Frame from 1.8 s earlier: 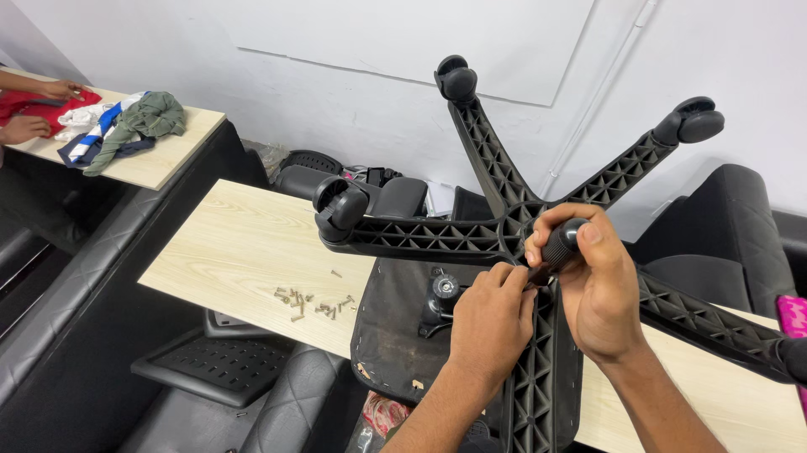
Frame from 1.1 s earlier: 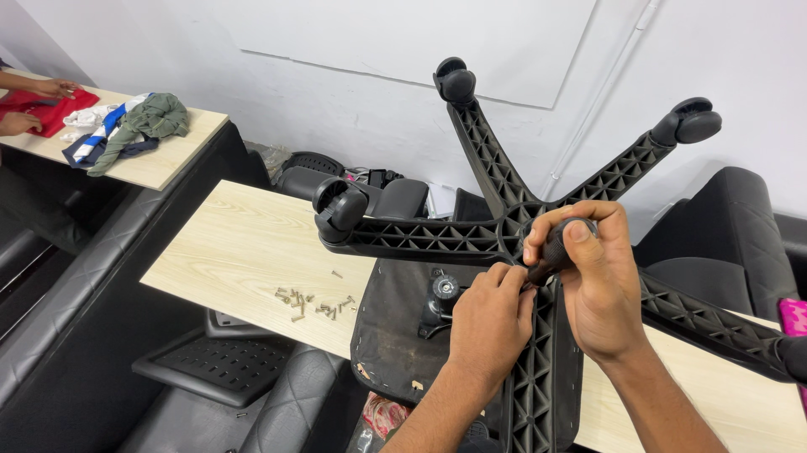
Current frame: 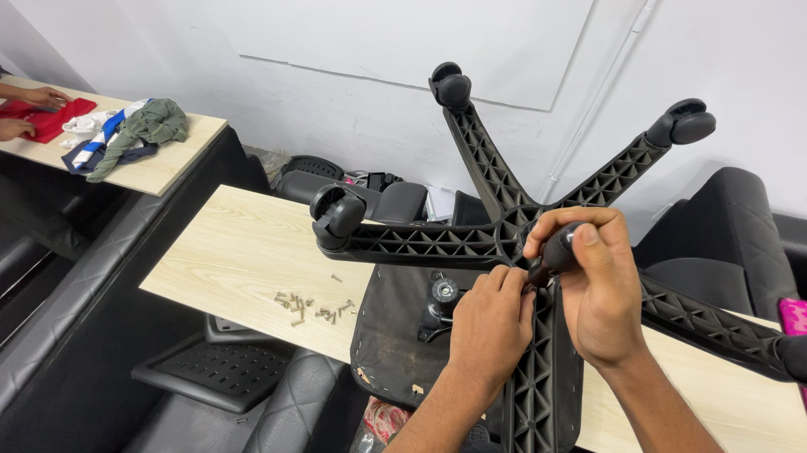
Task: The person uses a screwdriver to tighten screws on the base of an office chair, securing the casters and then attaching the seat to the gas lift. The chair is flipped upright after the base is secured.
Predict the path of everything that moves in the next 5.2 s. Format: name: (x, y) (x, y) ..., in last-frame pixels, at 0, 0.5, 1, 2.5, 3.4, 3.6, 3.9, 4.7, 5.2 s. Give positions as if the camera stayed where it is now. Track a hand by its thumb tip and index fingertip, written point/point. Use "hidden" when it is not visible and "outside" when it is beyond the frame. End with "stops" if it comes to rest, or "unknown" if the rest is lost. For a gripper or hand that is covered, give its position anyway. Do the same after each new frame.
right hand: (585, 231)/(564, 224) (586, 227)/(566, 224) (588, 230)/(571, 225) (596, 229)/(560, 224) (581, 232)/(581, 217) (587, 228)/(557, 220) (577, 235)/(577, 218) (605, 224)/(570, 215) (603, 217)/(557, 225)

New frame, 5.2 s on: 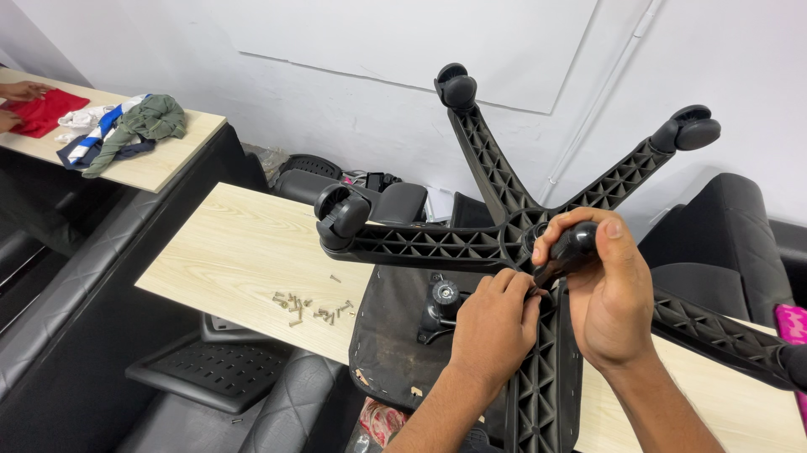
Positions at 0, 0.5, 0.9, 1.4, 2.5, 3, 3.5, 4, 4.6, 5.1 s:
right hand: (614, 222)/(566, 230) (604, 224)/(558, 232) (591, 231)/(564, 229) (598, 231)/(575, 226) (608, 226)/(574, 225) (611, 226)/(576, 227) (619, 223)/(577, 230) (617, 221)/(582, 227) (615, 225)/(585, 223) (608, 227)/(589, 221)

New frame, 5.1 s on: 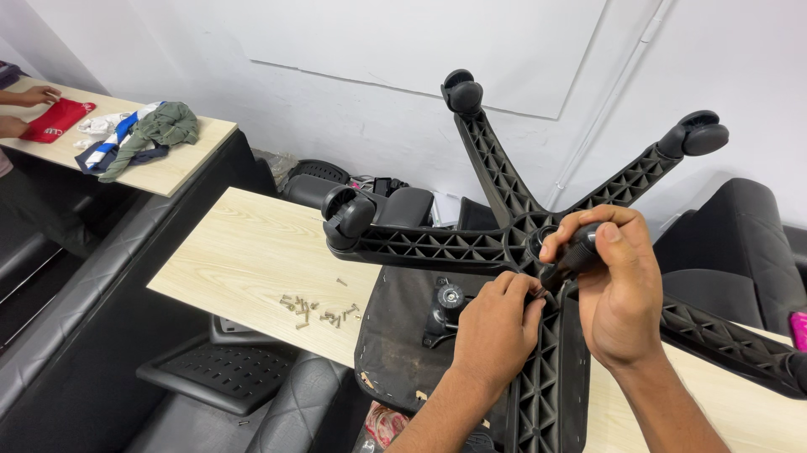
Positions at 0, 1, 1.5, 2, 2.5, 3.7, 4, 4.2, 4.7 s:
black-handled screwdriver: (575, 255) (615, 216) (566, 240) stops
left hand: (541, 302)/(534, 291) (568, 279)/(558, 267) (546, 274)/(536, 262) stops
right hand: (605, 230)/(587, 224) (683, 178)/(631, 170) (563, 215)/(579, 207) (572, 223)/(578, 213) (579, 223)/(579, 210) (603, 216)/(569, 214) (583, 223)/(571, 214) (587, 222)/(575, 204) (576, 225)/(577, 209)

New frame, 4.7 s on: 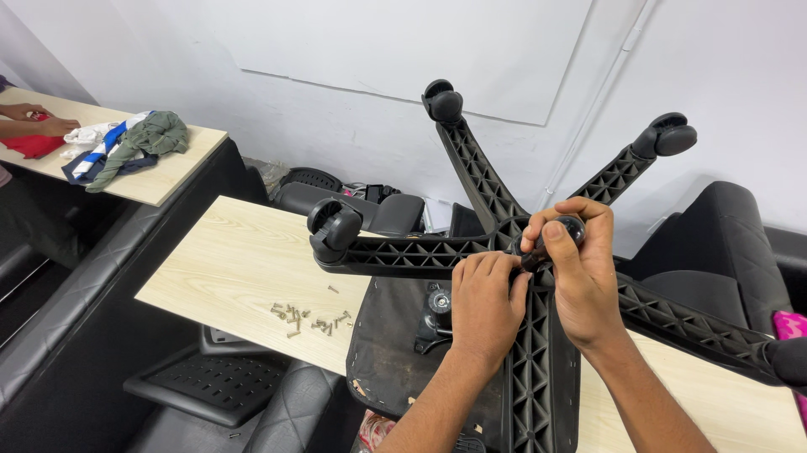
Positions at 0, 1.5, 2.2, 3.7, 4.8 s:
right hand: (555, 227)/(556, 212) (563, 221)/(562, 212) (561, 219)/(540, 213) (565, 223)/(553, 208) (558, 225)/(558, 210)

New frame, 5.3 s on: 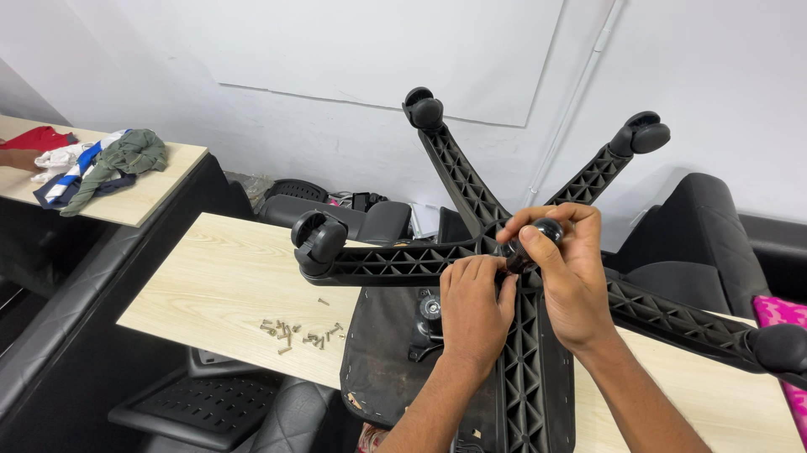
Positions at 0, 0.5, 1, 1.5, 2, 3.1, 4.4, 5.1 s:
black-handled screwdriver: (526, 247) (575, 237) (683, 233) (665, 255) (620, 294) (494, 282) (508, 267) (496, 271)
black five-legged chair base with casters: (513, 252) (513, 249) (513, 247) (506, 244) (511, 247) (500, 240) stops
left hand: (512, 276)/(503, 265) (538, 274)/(526, 257) (626, 305)/(598, 273) (586, 333)/(578, 308) (533, 366)/(518, 336) (490, 331)/(481, 315) stops
right hand: (532, 234)/(543, 218) (624, 207)/(578, 198) (754, 191)/(697, 189) (728, 202)/(667, 210) (685, 241)/(620, 257) (503, 259)/(483, 263) (525, 245)/(498, 244) (526, 245)/(479, 257)

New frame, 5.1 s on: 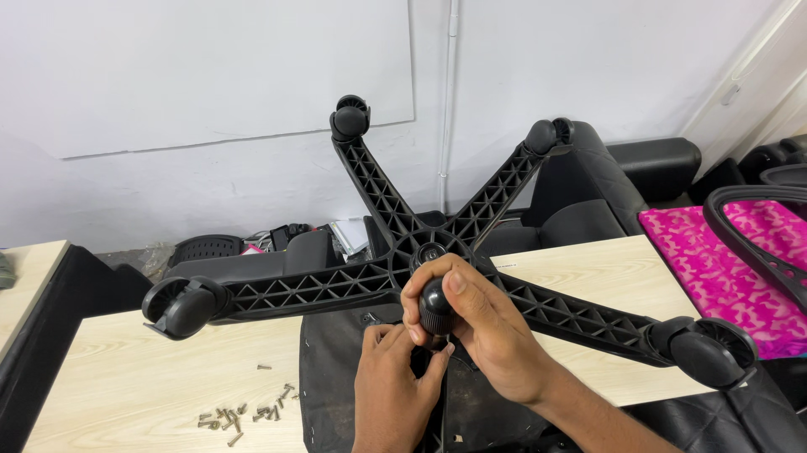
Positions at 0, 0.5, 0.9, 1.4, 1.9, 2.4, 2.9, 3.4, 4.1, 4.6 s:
black-handled screwdriver: (436, 310) (447, 301) (447, 299) (446, 299) (437, 306) (431, 307) (419, 316) (399, 321) (413, 310) (427, 312)
right hand: (456, 275)/(415, 297) (467, 269)/(431, 284) (470, 267)/(428, 283) (465, 270)/(425, 276) (449, 272)/(428, 282) (430, 276)/(412, 282) (409, 280)/(392, 289) (394, 293)/(373, 303) (419, 275)/(389, 292) (433, 280)/(406, 297)

